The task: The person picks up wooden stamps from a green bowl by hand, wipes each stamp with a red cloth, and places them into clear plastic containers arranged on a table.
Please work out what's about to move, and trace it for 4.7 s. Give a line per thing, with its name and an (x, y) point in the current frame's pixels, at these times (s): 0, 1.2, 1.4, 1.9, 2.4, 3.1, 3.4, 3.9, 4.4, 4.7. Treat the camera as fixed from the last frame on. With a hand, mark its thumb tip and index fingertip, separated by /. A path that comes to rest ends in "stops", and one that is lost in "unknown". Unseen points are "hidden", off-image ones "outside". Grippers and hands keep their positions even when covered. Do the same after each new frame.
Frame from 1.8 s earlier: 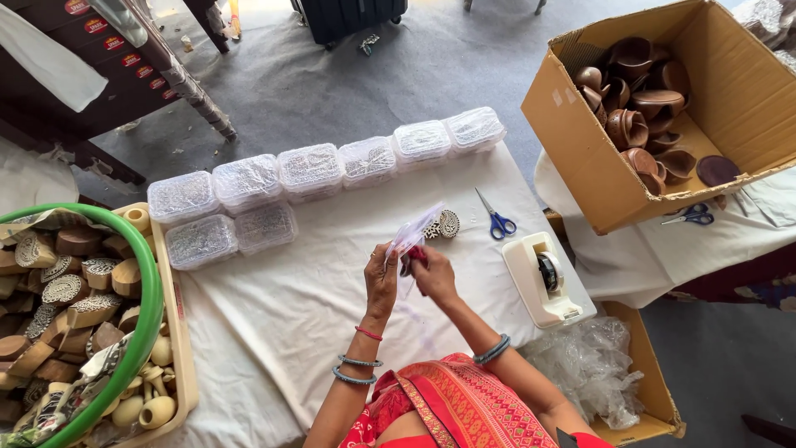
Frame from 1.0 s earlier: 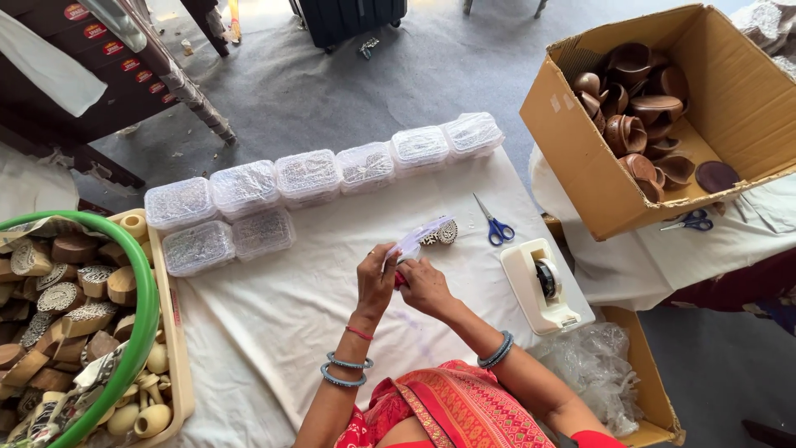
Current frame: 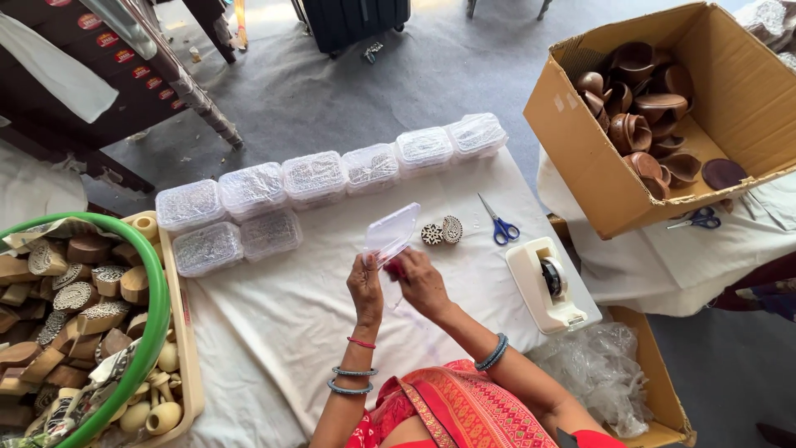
clear hinged plastic container: (393, 244) (410, 244) (417, 246) (353, 252) (371, 261) (382, 259) (399, 274) (413, 273) (384, 253) (393, 254)
red patterned cloth: (397, 268) (400, 285) (403, 299) (421, 314) (420, 269) (431, 266) (435, 271) (410, 294) (441, 273) (423, 272)
left hand: (369, 255)/(379, 255) (392, 250)/(393, 254) (395, 255)/(397, 257) (321, 261)/(334, 254) (340, 274)/(356, 265) (356, 259)/(369, 261) (366, 256)/(377, 257) (381, 248)/(393, 240) (355, 258)/(356, 254) (387, 272)/(382, 268)
right hand: (395, 278)/(388, 256) (401, 286)/(398, 270) (399, 292)/(399, 276) (424, 311)/(410, 299) (413, 274)/(416, 257) (444, 252)/(432, 242) (433, 245)/(420, 249) (413, 260)/(392, 260) (455, 259)/(446, 253) (417, 280)/(423, 259)

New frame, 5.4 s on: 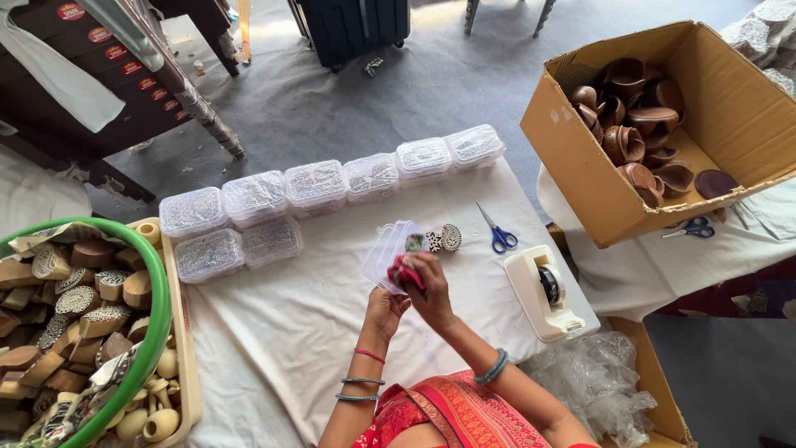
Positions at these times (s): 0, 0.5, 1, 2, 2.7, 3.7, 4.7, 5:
clear hinged plastic container: (391, 259) (386, 268) (384, 269) (405, 292) (389, 273) (405, 245) (367, 247) (384, 256)
red patterned cloth: (405, 270) (420, 305) (435, 237) (387, 266) (397, 276) (407, 294) (459, 279) (433, 275)
left hand: (396, 283)/(399, 273) (358, 270)/(363, 263) (355, 269)/(368, 266) (371, 271)/(393, 270) (369, 259)/(378, 250) (376, 242)/(392, 243) (315, 254)/(340, 249) (338, 262)/(363, 257)
right hand: (410, 277)/(409, 254) (417, 291)/(420, 276) (438, 241)/(441, 221) (388, 275)/(386, 259) (401, 284)/(398, 269) (399, 300)/(394, 284) (461, 271)/(456, 258) (436, 272)/(440, 248)

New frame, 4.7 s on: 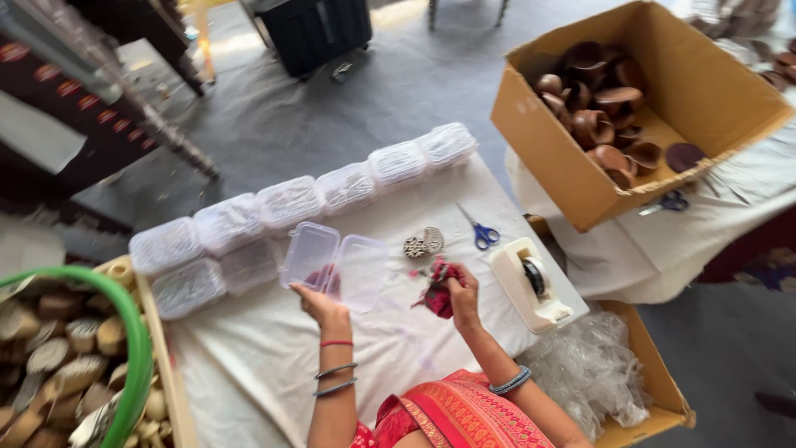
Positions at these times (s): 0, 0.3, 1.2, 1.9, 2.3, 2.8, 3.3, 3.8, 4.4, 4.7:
clear hinged plastic container: (343, 268) (362, 275) (381, 273) (366, 279) (349, 292) (363, 276) (369, 271) stops
red patterned cloth: (439, 290) (407, 292) (397, 276) (394, 348) (463, 299) stops
round floral wooden stamp: (414, 246) (414, 246) (414, 246) (414, 246) (414, 246) (414, 246) (414, 246) (410, 250) (412, 250) (386, 267)
left hand: (291, 283)/(317, 273) (316, 287)/(341, 277) (329, 274)/(352, 279) (311, 272)/(331, 267) (299, 280)/(321, 283) (335, 286)/(327, 278) (372, 313)/(354, 291) (379, 326)/(359, 299) stops
right hand: (441, 281)/(433, 269) (415, 286)/(415, 263) (410, 260)/(399, 253) (395, 313)/(383, 323) (438, 298)/(442, 282) (396, 284)/(396, 280) (402, 278)/(403, 273) (417, 259)/(414, 236) (414, 262)/(408, 234) (390, 279)/(386, 250)

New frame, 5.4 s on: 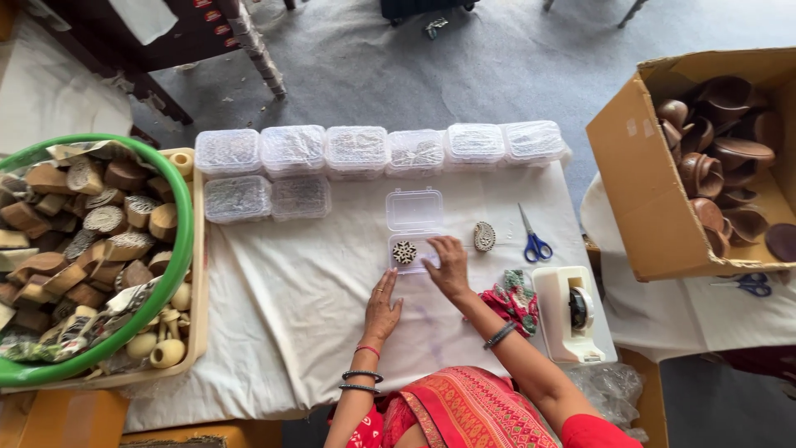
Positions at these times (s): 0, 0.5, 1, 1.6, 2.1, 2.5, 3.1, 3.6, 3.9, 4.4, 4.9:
paisley wooden stamp: (484, 236) (485, 236) (466, 237) (432, 251) (430, 250) (429, 249) (430, 237) stops
left hand: (402, 300)/(396, 267) (401, 300)/(395, 267) (401, 300)/(395, 267) (402, 300)/(395, 267) (402, 300)/(395, 267) (402, 300)/(396, 267) (404, 290)/(396, 257) (407, 291)/(392, 256) (408, 289)/(396, 256) (407, 292)/(397, 257) (398, 271)/(387, 244)
right hand: (424, 262)/(430, 239) (474, 247)/(489, 219) (455, 250)/(473, 223) (424, 266)/(432, 237) (429, 266)/(436, 243) (429, 264)/(435, 249) (444, 252)/(447, 244) (453, 226)/(459, 218) (444, 206)/(453, 191) (456, 196)/(449, 198) (443, 247)/(443, 235)

